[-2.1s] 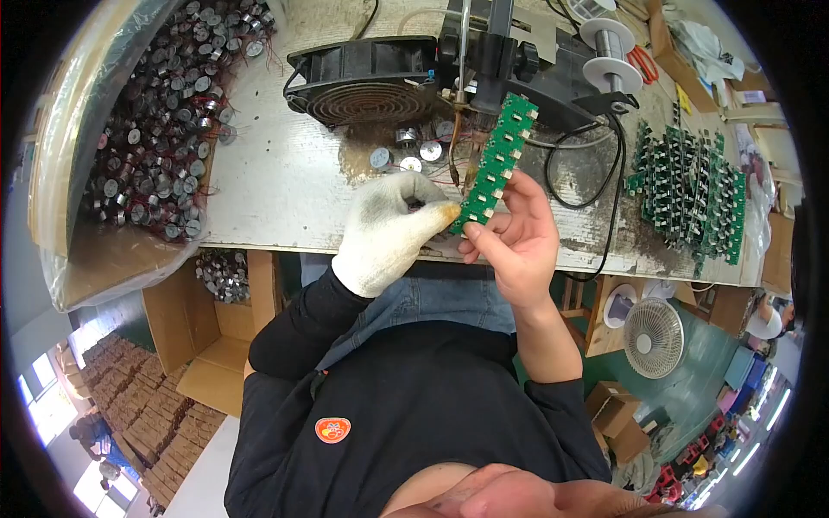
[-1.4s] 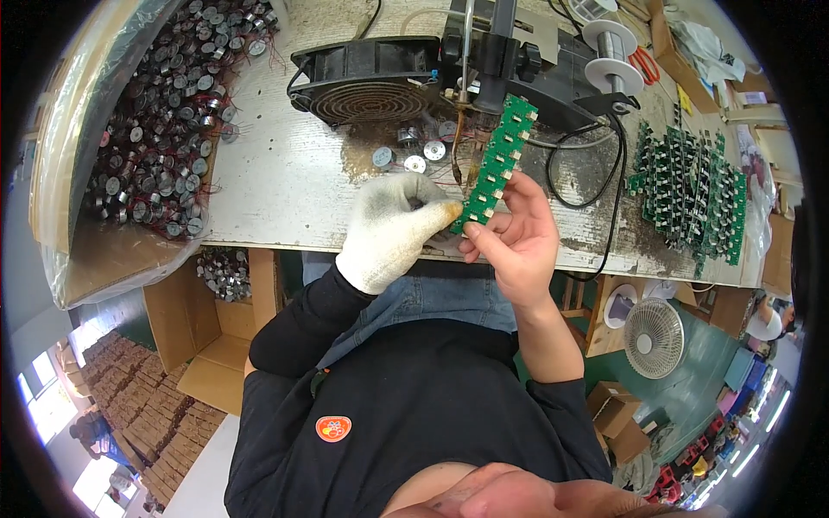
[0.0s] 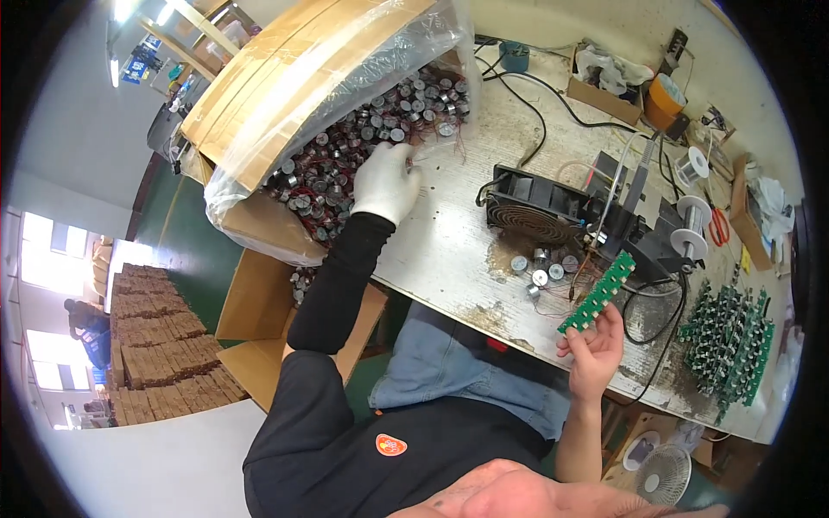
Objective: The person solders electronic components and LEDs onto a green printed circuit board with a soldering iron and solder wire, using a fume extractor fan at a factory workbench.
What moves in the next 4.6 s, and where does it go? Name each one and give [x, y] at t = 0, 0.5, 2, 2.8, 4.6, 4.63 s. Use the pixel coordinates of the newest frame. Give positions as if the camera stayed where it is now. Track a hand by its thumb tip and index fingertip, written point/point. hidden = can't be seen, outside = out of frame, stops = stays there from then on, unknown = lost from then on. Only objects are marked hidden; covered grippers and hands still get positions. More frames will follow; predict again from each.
round silver component with wires: [446, 128] [454, 126] hidden [550, 331] stops
left hand: [417, 169]/[412, 155] [455, 152]/[454, 149] [537, 291]/[533, 290] [551, 315]/[550, 319] stops

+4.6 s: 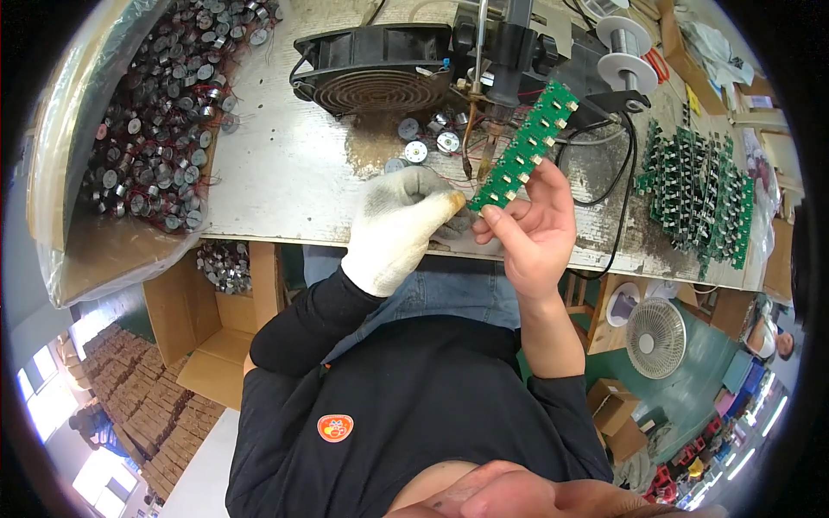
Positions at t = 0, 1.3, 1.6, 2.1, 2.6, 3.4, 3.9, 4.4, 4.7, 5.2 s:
green circuit board strip: [526, 149] [519, 184] [554, 270] [603, 234] [583, 157] [609, 158] [600, 152] [617, 162] [620, 180] [617, 177]
round silver component with wires: [455, 224] [418, 239] hidden hidden hidden hidden hidden hidden hidden hidden
left hand: [454, 197]/[455, 207] [443, 243]/[439, 230] [506, 275]/[533, 246] [620, 263]/[626, 242] [608, 176]/[605, 172] [619, 177]/[620, 172] [613, 168]/[617, 157] [617, 180]/[619, 165] [625, 201]/[622, 175] [619, 196]/[613, 177]
right hand: [492, 212]/[529, 155] [492, 243]/[522, 193] [523, 333]/[560, 273] [658, 239]/[652, 238] [633, 170]/[624, 176] [645, 167]/[631, 166] [650, 162]/[636, 156] [648, 158]/[629, 143] [637, 176]/[629, 168] [632, 175]/[624, 159]

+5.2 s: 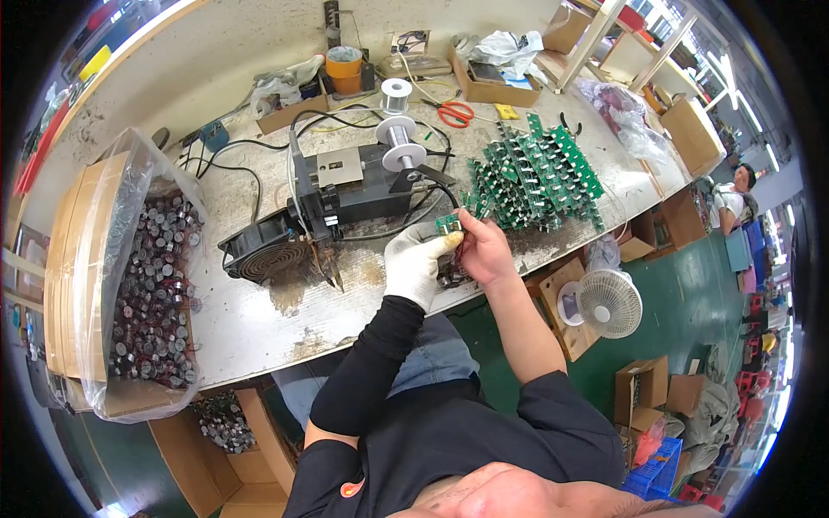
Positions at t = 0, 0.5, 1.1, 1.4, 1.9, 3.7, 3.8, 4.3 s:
green circuit board strip: [451, 223] [448, 232] [220, 434] hidden hidden hidden hidden hidden
left hand: [453, 235]/[447, 225] [440, 227]/[446, 219] [232, 430]/[222, 427] [232, 404]/[226, 405] [208, 350]/[196, 337] [270, 306]/[269, 298] [303, 311]/[302, 304] [333, 309]/[334, 310]
right hand: [463, 213]/[452, 207] [432, 276]/[450, 217] [475, 250]/[460, 227] [461, 264]/[450, 252] [469, 266]/[460, 267] [460, 276]/[454, 248] [472, 264]/[465, 236] [439, 257]/[432, 240]

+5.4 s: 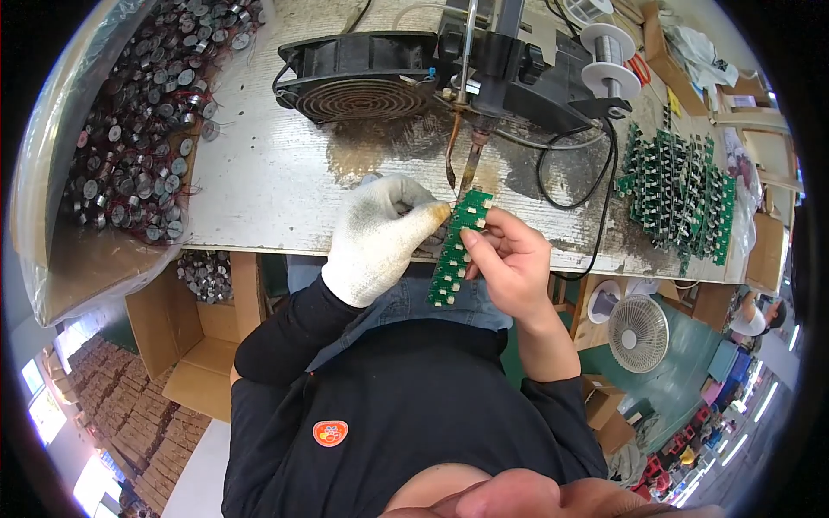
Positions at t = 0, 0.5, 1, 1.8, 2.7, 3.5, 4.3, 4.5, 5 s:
green circuit board strip: [459, 247] [454, 250] [455, 252] [455, 254] [471, 221] [460, 222] [476, 222] [470, 227] [461, 235]
round silver component with wires: hidden hidden hidden hidden hidden hidden [402, 228] [415, 233] [431, 235]
left hand: [443, 208]/[436, 212] [438, 210]/[431, 213] [441, 206]/[436, 211] [437, 202]/[437, 208] [252, 69]/[233, 68] [283, 189]/[279, 172] [399, 206]/[405, 199] [416, 211]/[419, 207] [437, 206]/[436, 205]
right hand: [467, 237]/[465, 222] [463, 240]/[459, 227] [464, 240]/[460, 228] [465, 242]/[461, 231] [469, 219]/[475, 201] [459, 219]/[460, 186] [476, 231]/[485, 185] [469, 238]/[480, 188] [460, 248]/[470, 198]

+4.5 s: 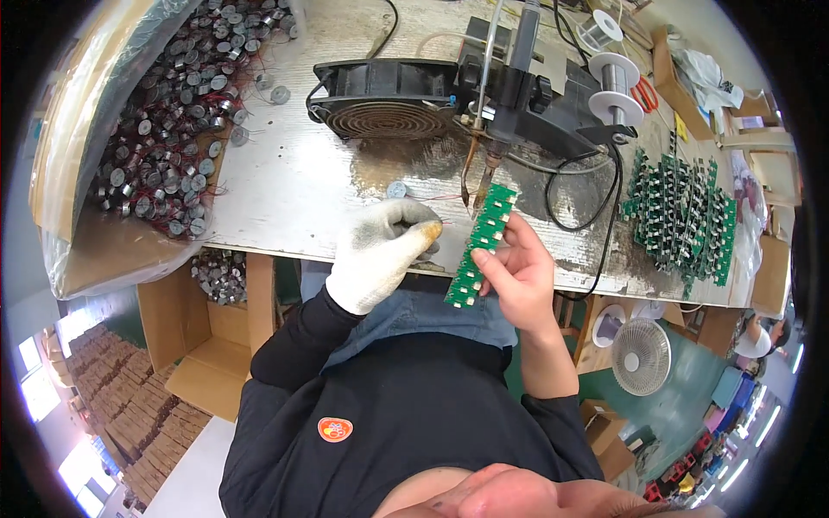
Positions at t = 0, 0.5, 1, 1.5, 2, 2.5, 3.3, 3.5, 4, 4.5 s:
green circuit board strip: [481, 245] [472, 251] [473, 248] [468, 255] [470, 252] [468, 258] [498, 231] [494, 228] stops
round silver component with wires: [429, 249] [445, 251] [448, 248] [442, 256] hidden hidden [410, 182] stops
round silver component with wires: [280, 95] [280, 95] [280, 95] [280, 95] [280, 95] [280, 95] [280, 95] [280, 95] [283, 132] [291, 139]
left hand: [432, 227]/[434, 224] [451, 223]/[450, 223] [452, 218]/[450, 218] [447, 224]/[445, 223] [453, 221]/[450, 218] [452, 229]/[449, 227] [317, 161]/[307, 145] [293, 100]/[273, 99] [275, 110]/[263, 109] [251, 122]/[268, 111]
right hand: [479, 255]/[492, 209] [470, 264]/[482, 217] [471, 260]/[485, 211] [465, 268]/[478, 218] [469, 265]/[481, 214] [465, 272]/[479, 224] [500, 234]/[511, 199] [497, 230]/[506, 198] [495, 233]/[503, 198] [491, 241]/[505, 197]

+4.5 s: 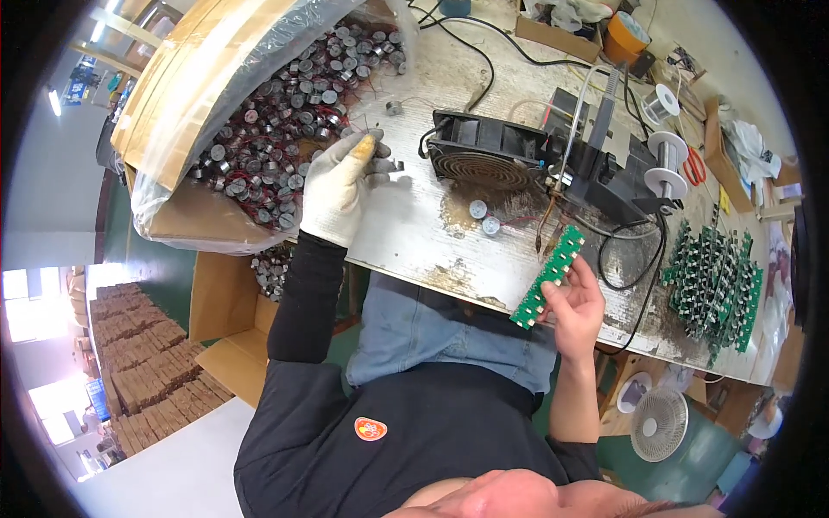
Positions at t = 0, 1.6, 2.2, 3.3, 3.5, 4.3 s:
green circuit board strip: [549, 277] [539, 277] [534, 281] [535, 283] [532, 280] [547, 273]
round silver component with wires: [398, 166] hidden hidden hidden hidden [473, 226]
left hand: [364, 141]/[378, 136] [520, 269]/[520, 273] [520, 268]/[520, 273] [521, 261]/[518, 266] [517, 262]/[510, 263] [349, 147]/[353, 142]
right hand: [547, 288]/[565, 252] [527, 306]/[559, 252] [524, 308]/[554, 255] [521, 309]/[553, 257] [520, 307]/[552, 255] [538, 295]/[568, 250]

